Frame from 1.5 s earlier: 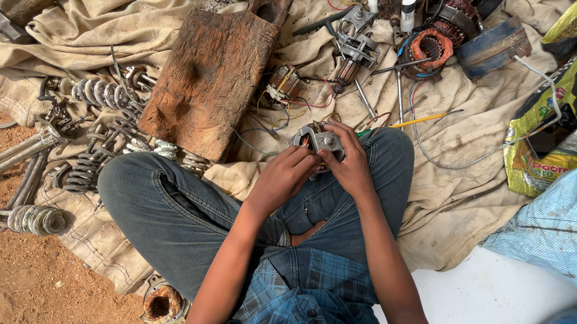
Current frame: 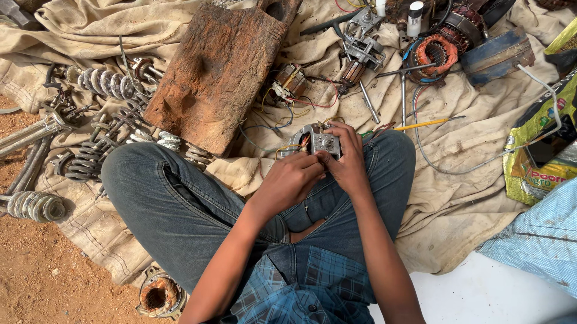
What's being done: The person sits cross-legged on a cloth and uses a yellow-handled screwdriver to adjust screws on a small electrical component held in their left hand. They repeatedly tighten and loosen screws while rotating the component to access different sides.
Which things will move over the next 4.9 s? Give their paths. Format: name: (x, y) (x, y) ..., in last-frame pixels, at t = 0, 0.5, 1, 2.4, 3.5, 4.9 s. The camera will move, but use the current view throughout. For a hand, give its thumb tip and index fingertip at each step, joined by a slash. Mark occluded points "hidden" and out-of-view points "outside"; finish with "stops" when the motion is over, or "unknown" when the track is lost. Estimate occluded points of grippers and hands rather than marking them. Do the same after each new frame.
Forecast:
small silver electric motor with wires: (318, 143) (320, 143) (317, 144) (309, 139) (305, 136) (309, 128)
left hand: (322, 179)/(318, 173) (326, 175)/(319, 169) (319, 176)/(315, 169) (309, 166)/(304, 157) (305, 164)/(301, 155) (305, 158)/(299, 150)
right hand: (313, 153)/(326, 131) (319, 147)/(329, 128) (317, 152)/(324, 127) (331, 105)/(334, 100) (300, 131)/(302, 121) (310, 115)/(311, 111)

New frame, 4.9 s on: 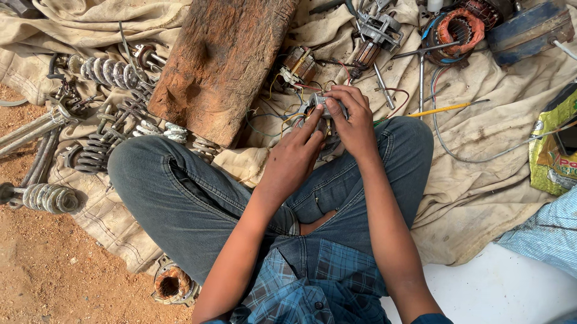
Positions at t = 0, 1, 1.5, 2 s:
small silver electric motor with wires: (326, 115) (347, 102) stops
left hand: (321, 148)/(316, 139) (323, 161)/(328, 134) (324, 163)/(328, 137) (319, 163)/(323, 136)
right hand: (327, 101)/(328, 96) (375, 94)/(380, 85) unknown

